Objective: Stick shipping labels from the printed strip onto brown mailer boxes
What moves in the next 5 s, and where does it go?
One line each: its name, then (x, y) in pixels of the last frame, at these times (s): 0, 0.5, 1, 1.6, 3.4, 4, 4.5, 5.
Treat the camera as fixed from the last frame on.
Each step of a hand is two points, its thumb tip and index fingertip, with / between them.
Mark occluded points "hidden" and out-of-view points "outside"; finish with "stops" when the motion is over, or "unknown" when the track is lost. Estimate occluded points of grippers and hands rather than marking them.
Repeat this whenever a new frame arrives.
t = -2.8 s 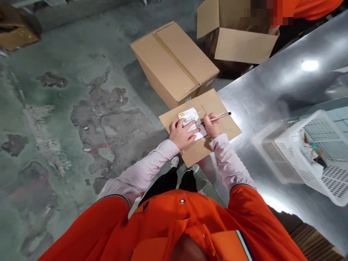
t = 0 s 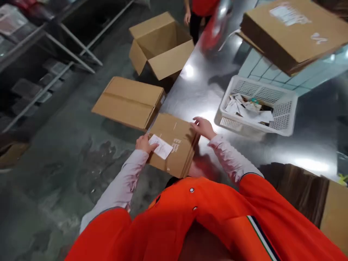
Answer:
strip of printed shipping labels: (161, 146) (161, 149) (152, 157) (151, 151) (210, 149) (206, 148) (209, 150) (213, 153)
loose white shipping label: hidden hidden hidden hidden (150, 134) (150, 138) (140, 147) (128, 156)
left hand: (156, 145)/(149, 135) (154, 144)/(152, 138) (148, 151)/(148, 148) (146, 148)/(144, 152) (227, 107)/(224, 104) (148, 129)/(143, 126) (133, 144)/(133, 141) (118, 151)/(118, 149)
right hand: (191, 124)/(194, 119) (164, 146)/(167, 145) unknown

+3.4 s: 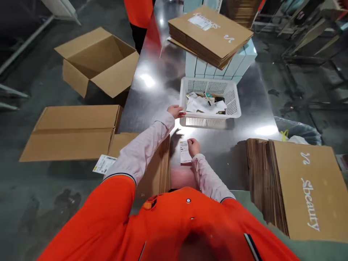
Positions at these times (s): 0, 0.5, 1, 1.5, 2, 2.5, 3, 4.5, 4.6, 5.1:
strip of printed shipping labels: (185, 152) (181, 153) (183, 155) (185, 158) (178, 191) (177, 181) (165, 213) outside outside outside
loose white shipping label: (104, 165) (111, 167) (101, 183) (89, 199) (125, 126) (141, 125) stops
stack of flat brown mailer boxes: (150, 165) (150, 165) (150, 165) (150, 165) (150, 165) (146, 169) (142, 174) stops
left hand: (184, 108)/(181, 106) (105, 159)/(97, 157) (86, 186)/(86, 181) (66, 203)/(66, 200) (104, 126)/(106, 125) unknown

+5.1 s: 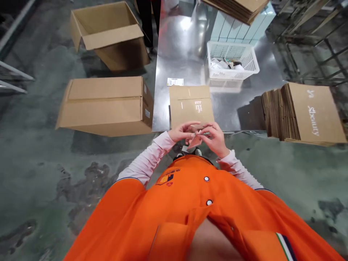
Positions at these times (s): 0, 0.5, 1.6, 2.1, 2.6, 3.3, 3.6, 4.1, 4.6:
strip of printed shipping labels: (195, 139) (200, 143) (185, 134) (197, 118) (198, 108) (202, 129) (190, 135) (172, 124) (186, 105)
flat brown mailer box: (191, 107) (191, 107) (191, 107) (212, 92) (231, 108) stops
flat brown mailer box: hidden hidden hidden (191, 106) (191, 106) (191, 106) (191, 106) (191, 106) (212, 99)
white shipping label: hidden hidden (192, 111) (212, 105) (230, 115) (230, 115) (230, 115) (230, 115) hidden
white shipping label: hidden hidden hidden hidden hidden hidden (189, 113) (189, 112) (215, 104)
left hand: (195, 135)/(199, 130) (203, 135)/(202, 133) (179, 128)/(178, 128) (192, 109)/(187, 108) (191, 90)/(187, 87) (203, 123)/(198, 125) (195, 136)/(192, 134) (173, 120)/(172, 123) (186, 101)/(184, 102)
right hand: (199, 135)/(200, 134) (202, 134)/(204, 134) (191, 128)/(186, 120) (231, 109)/(229, 105) (207, 116)/(201, 116) (200, 118)/(200, 119) (188, 103)/(189, 99) (193, 130)/(188, 123) (229, 111)/(228, 107)

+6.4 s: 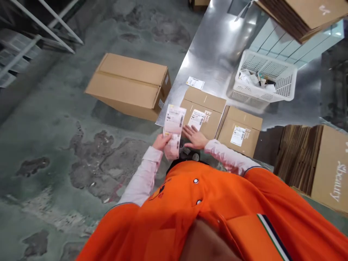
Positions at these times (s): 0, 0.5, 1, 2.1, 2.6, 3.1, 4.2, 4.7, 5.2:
strip of printed shipping labels: (173, 130) (189, 110) (209, 128) hidden hidden (199, 116) (187, 145) (178, 122) (197, 113)
flat brown mailer box: (202, 113) (210, 112) (242, 130) (242, 130) (242, 130) hidden hidden hidden hidden
flat brown mailer box: hidden hidden (199, 112) (199, 112) (202, 115) (244, 127) (241, 131) (241, 131) hidden
flat brown mailer box: hidden hidden hidden hidden hidden (202, 115) (202, 115) (202, 115) (236, 118)
white shipping label: (196, 120) (207, 119) (240, 137) (240, 137) (240, 137) hidden hidden hidden hidden
white shipping label: hidden hidden hidden (194, 121) (196, 121) (241, 134) (237, 136) (237, 136) hidden
white shipping label: hidden hidden hidden hidden hidden hidden (195, 120) (195, 122) (234, 126)
left hand: (175, 135)/(174, 137) (189, 111)/(189, 113) (207, 135)/(203, 132) unknown
right hand: (186, 140)/(184, 129) (224, 129)/(227, 126) (219, 138)/(220, 129) (191, 115)/(197, 103) (210, 131)/(218, 126) (253, 136)/(260, 134) (197, 111)/(204, 104) (200, 137)/(201, 131) (255, 137)/(255, 133)

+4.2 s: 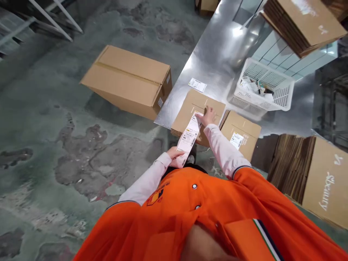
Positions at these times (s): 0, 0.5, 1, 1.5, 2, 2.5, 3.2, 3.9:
strip of printed shipping labels: (185, 146) (179, 123) (199, 116) (200, 147) (191, 143) (177, 144) (200, 118) (205, 144)
flat brown mailer box: (198, 116) (198, 116) (235, 124) (239, 138) (239, 138) (239, 138) hidden hidden
flat brown mailer box: hidden hidden (200, 116) (200, 116) (200, 116) (200, 116) (236, 125) (250, 142)
white shipping label: (195, 122) (195, 124) (233, 131) (235, 143) (235, 143) (235, 143) hidden hidden
white shipping label: hidden hidden hidden hidden hidden (197, 121) (233, 133) (247, 148)
left hand: (187, 154)/(186, 150) (179, 120)/(177, 123) (202, 116)/(199, 115) (204, 143)/(200, 136) (199, 140)/(195, 137) (178, 148)/(176, 149) (202, 118)/(199, 118) (206, 141)/(200, 141)
right hand: (197, 113)/(205, 107) (199, 140)/(200, 134) (253, 144)/(253, 140) (198, 144)/(197, 139) (197, 126)/(198, 127) (183, 140)/(184, 126) (249, 144)/(251, 141) (205, 141)/(203, 136)

